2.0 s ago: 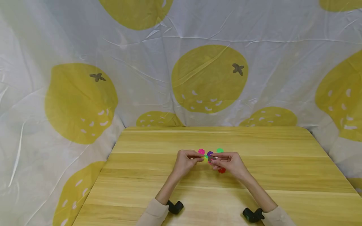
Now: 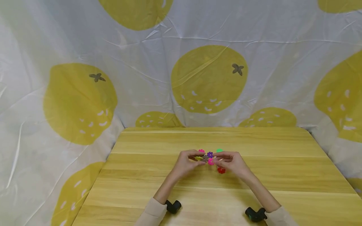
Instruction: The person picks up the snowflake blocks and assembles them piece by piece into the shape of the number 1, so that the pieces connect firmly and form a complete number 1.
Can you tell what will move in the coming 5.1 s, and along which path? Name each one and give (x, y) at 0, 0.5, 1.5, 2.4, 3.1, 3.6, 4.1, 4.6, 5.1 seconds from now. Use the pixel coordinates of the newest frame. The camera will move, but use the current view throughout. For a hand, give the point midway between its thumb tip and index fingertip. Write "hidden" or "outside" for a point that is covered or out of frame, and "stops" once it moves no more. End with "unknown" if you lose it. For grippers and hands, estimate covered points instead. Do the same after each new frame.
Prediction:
red snowflake block: (221, 169) (221, 169) (224, 167) (213, 161) (211, 161) stops
right hand: (211, 160) (219, 167) (219, 170) (211, 161) stops

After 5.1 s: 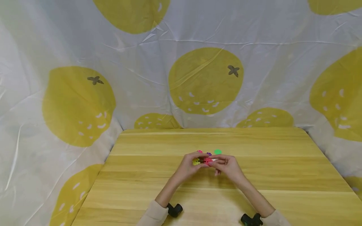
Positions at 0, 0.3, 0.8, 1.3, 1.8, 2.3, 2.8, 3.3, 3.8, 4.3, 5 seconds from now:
yellow snowflake block: (196, 163) (193, 163) (192, 163) (189, 163) stops
brown snowflake block: (201, 161) (199, 160) (197, 162) (194, 161) stops
red snowflake block: (207, 161) (205, 161) (202, 161) stops
left hand: (206, 162) (202, 161) (201, 162) stops

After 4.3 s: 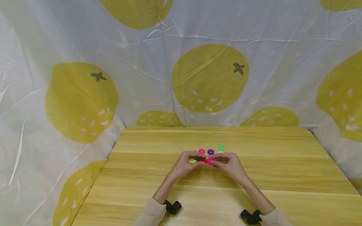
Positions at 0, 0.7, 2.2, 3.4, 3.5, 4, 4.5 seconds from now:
brown snowflake block: (198, 159) (196, 159) (195, 161) (190, 158) stops
red snowflake block: (204, 161) (203, 160) (201, 159) (195, 157) stops
pink snowflake block: (210, 161) (207, 160) (206, 159) (200, 157) (201, 157) (202, 159) (203, 160)
right hand: (207, 161) (206, 160) (207, 157) (222, 153) (221, 153) (218, 156) (220, 156)

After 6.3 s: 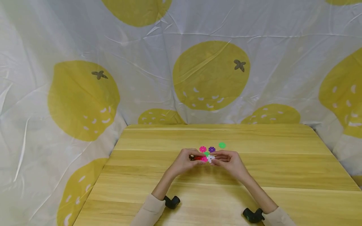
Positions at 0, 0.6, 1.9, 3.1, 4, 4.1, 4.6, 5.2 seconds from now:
red snowflake block: (198, 158) (197, 158) (195, 158) (191, 157) stops
pink snowflake block: (204, 159) (205, 160) (201, 159) (196, 157) (191, 156) stops
white snowflake block: (210, 159) (209, 160) (207, 159) (201, 157) (196, 156) stops
left hand: (202, 160) (202, 161) (203, 159) (200, 157) (195, 157) stops

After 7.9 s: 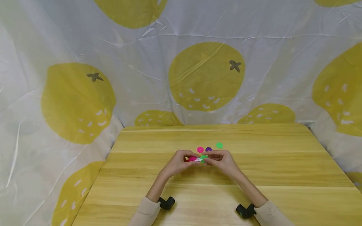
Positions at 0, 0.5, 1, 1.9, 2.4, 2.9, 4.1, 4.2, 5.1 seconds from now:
pink snowflake block: (192, 159) (192, 158) (188, 156) (183, 157) (185, 157) (186, 157) stops
white snowflake block: (199, 159) (197, 156) (193, 155) (187, 155) (189, 155) (192, 156) stops
green snowflake block: (203, 158) (203, 156) (198, 155) (193, 156) (194, 156) (197, 157) (198, 157) stops
purple snowflake block: (209, 149) (209, 149) (209, 150) (208, 150) (211, 153) (211, 152) (205, 158) stops
right hand: (200, 158) (201, 155) (199, 153) (206, 151) (207, 155) (207, 154) (201, 158) stops

